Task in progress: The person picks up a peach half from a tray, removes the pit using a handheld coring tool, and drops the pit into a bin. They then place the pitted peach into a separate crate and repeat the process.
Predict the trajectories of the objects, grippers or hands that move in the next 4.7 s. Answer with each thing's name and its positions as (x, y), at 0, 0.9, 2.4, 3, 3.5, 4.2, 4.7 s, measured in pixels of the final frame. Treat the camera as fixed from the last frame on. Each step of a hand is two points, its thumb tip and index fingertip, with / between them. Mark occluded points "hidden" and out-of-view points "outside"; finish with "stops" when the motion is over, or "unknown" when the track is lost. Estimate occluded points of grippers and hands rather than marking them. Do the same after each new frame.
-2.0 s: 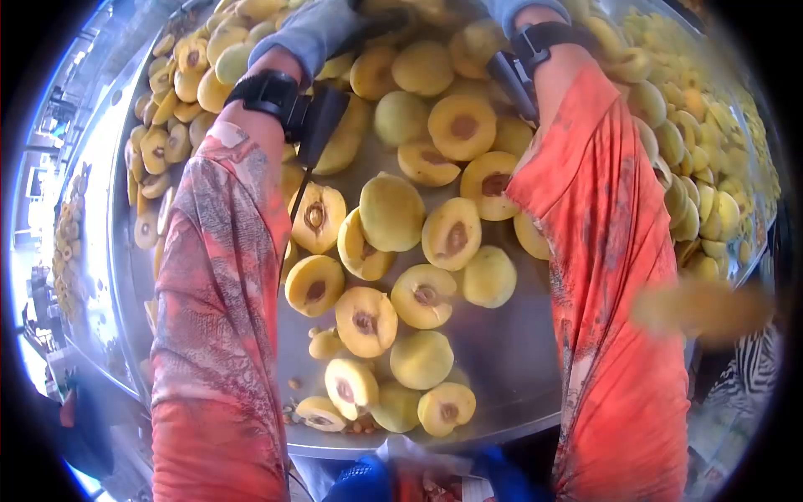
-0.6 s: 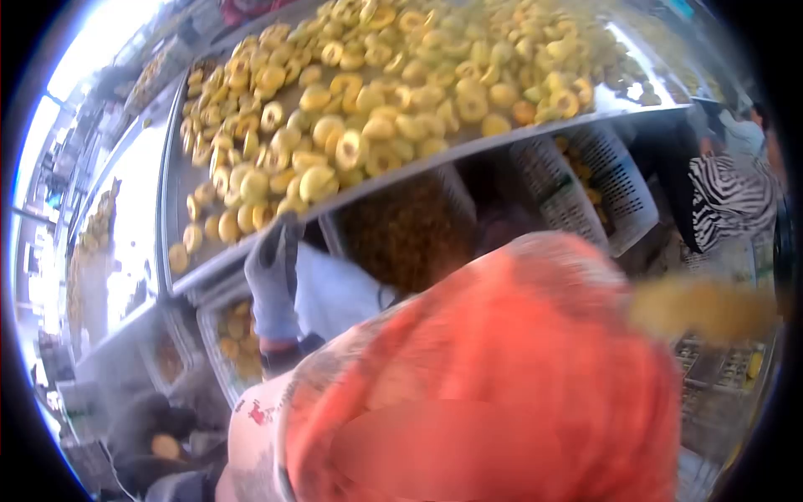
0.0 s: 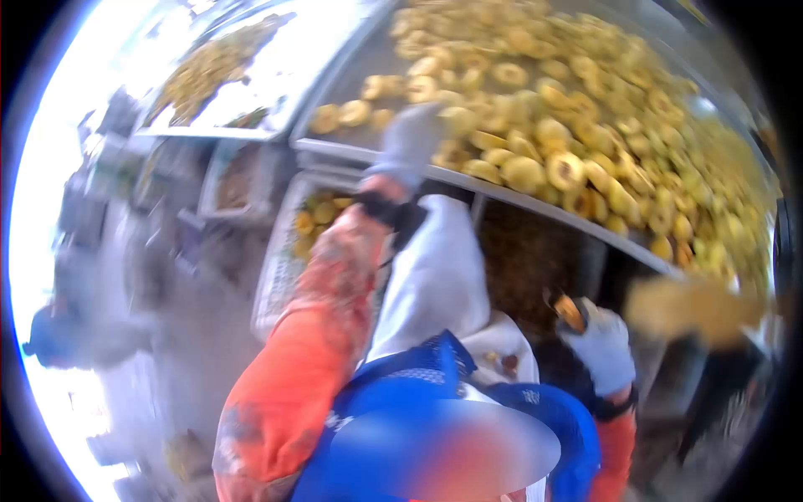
wooden-handled coring tool: (567, 310) (546, 273) (586, 292) (564, 292) (552, 301) (566, 322) (566, 317)
yellow peach half: hidden (407, 124) (575, 291) (574, 277) (583, 286) (576, 300) (576, 290)
left hand: (439, 122)/(441, 114) (403, 107)/(418, 104) (575, 280)/(580, 264) (583, 269)/(587, 251) (586, 279)/(599, 253) (584, 293)/(595, 289) (579, 278)/(595, 271)
right hand: (563, 325)/(577, 309) (526, 295)/(541, 265) (558, 302)/(566, 295) (546, 305)/(560, 297) (535, 308)/(540, 301) (552, 351)/(537, 347) (556, 342)/(542, 340)

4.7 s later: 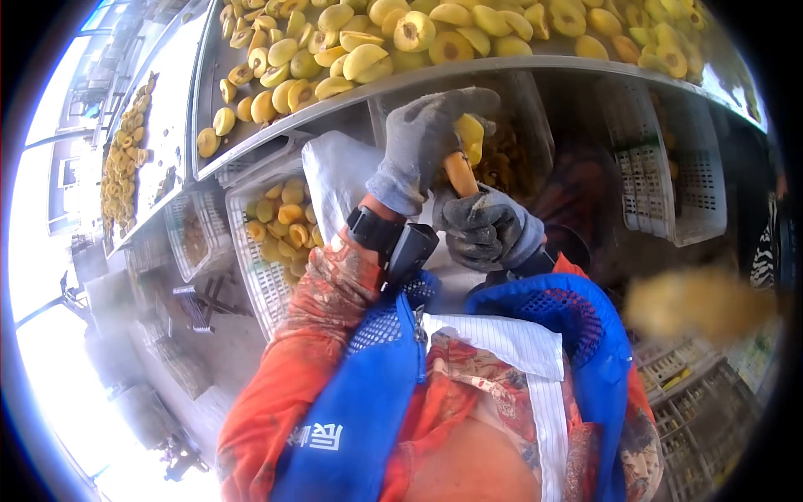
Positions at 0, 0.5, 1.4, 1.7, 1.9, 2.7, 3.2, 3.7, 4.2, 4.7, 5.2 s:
wooden-handled coring tool: (460, 174) (479, 158) (420, 132) (438, 120) (437, 144) (457, 168) (465, 174) (434, 164) (444, 156) (441, 173) (411, 166)
yellow peach half: hidden hidden (387, 110) (409, 141) (401, 118) (445, 142) (469, 127) hidden hidden hidden (404, 134)
left hand: (462, 121)/(480, 102) (285, 126)/(253, 96) (373, 123)/(369, 75) (400, 141)/(401, 97) (395, 131)/(376, 93) (444, 130)/(451, 98) (473, 112)/(467, 88) (380, 153)/(380, 135) (405, 137)/(406, 129) (444, 151)/(443, 141) (363, 95)/(387, 91)
right hand: (461, 211)/(448, 217) (474, 172)/(489, 153) (408, 158)/(422, 131) (427, 140)/(443, 112) (429, 169)/(443, 150) (447, 189)/(445, 169) (443, 214)/(433, 198) (415, 202)/(411, 185) (419, 205)/(417, 193) (435, 220)/(433, 211) (440, 212)/(437, 201)

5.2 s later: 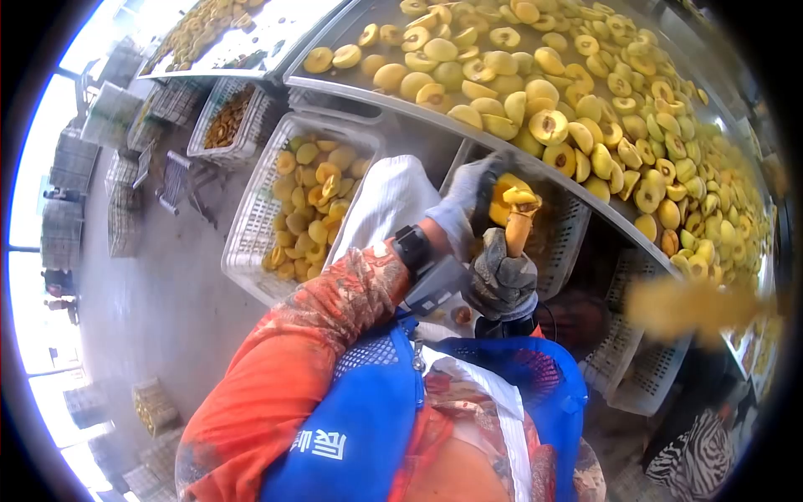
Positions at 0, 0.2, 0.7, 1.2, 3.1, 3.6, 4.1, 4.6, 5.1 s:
wooden-handled coring tool: (517, 231) (548, 245) (523, 249) (471, 185) (516, 258) (516, 235) (483, 194) (487, 216) (523, 243)
yellow peach half: (508, 200) (397, 161) hidden hidden hidden hidden hidden hidden hidden
yellow peach half: (433, 98) (433, 98) (447, 116) (468, 144) hidden hidden hidden hidden hidden
yellow peach half: (464, 118) (464, 118) (464, 118) (464, 118) (464, 118) (457, 84) (480, 161) (507, 186) (427, 154)
left hand: (508, 151)/(519, 161) (405, 144)/(402, 127) (445, 100)/(437, 79) (460, 131)/(470, 123) (359, 131)/(354, 100) (454, 73)/(466, 74) (490, 156)/(500, 133) (516, 171)/(524, 166) (441, 152)/(444, 126)
right hand: (514, 275)/(515, 266) (514, 265)/(509, 263) (509, 255)/(521, 253) (456, 197)/(472, 188) (505, 268)/(508, 260) (502, 244)/(511, 235) (467, 204)/(480, 198) (460, 242)/(457, 238) (497, 274)/(491, 265)

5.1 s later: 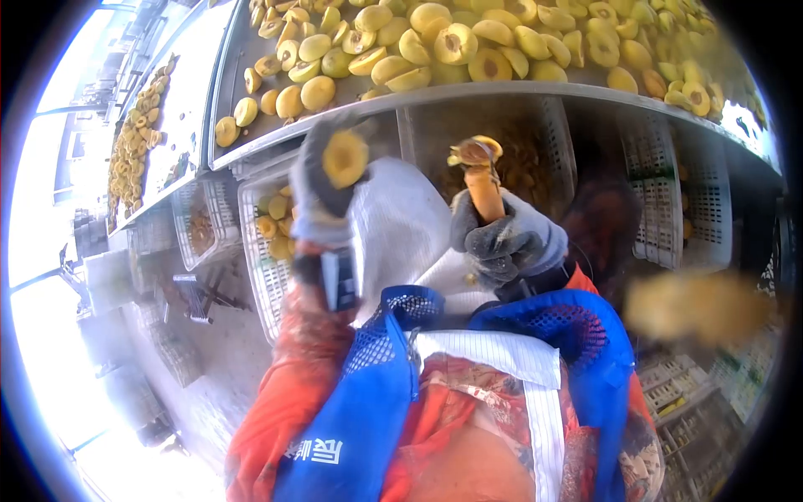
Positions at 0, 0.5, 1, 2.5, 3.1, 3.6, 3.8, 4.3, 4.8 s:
wooden-handled coring tool: (483, 190) (493, 180) (480, 176) (459, 186) (468, 212) (466, 206) (478, 207) (507, 176) (413, 157)
yellow peach half: hidden (373, 57) (353, 45) (457, 147) (480, 169) (474, 165) (352, 146) hidden hidden
yellow peach half: hidden hidden hidden hidden hidden hidden hidden (413, 42) (376, 125)
left hand: (355, 149)/(342, 122) (377, 54)/(364, 54) (349, 41)/(349, 35) (451, 126)/(452, 105) (482, 137)/(492, 124) (477, 149)/(485, 126) (365, 136)/(362, 109) (431, 43)/(409, 30) (376, 128)/(368, 94)
right hand: (472, 240)/(463, 233) (487, 196)/(492, 187) (474, 193)/(477, 182) (451, 226)/(450, 226) (461, 254)/(449, 246) (459, 246)/(460, 247) (475, 251)/(467, 253) (500, 189)/(508, 182) (408, 181)/(424, 168)

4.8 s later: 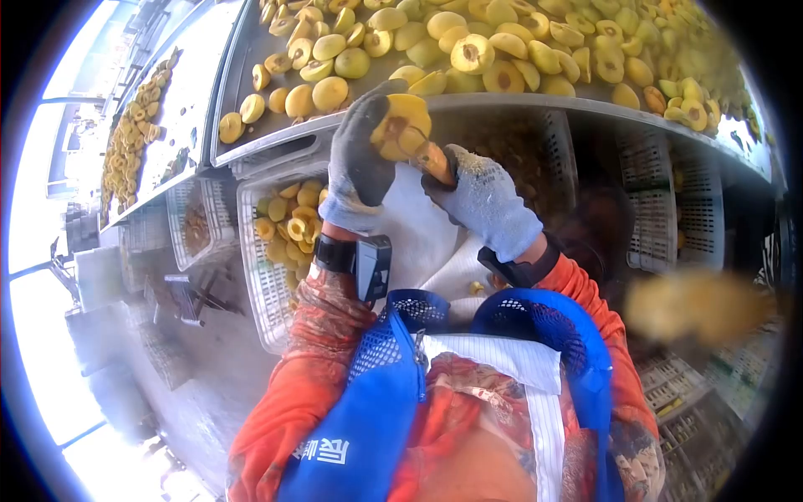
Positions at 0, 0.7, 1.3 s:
wooden-handled coring tool: (433, 162) (444, 183) (486, 187)
yellow peach half: (400, 127) (436, 156) (453, 158)
left hand: (400, 130)/(395, 96) (415, 144)/(425, 119) (462, 167)/(459, 127)
right hand: (427, 184)/(442, 173) (430, 207)/(434, 194) (467, 208)/(482, 193)

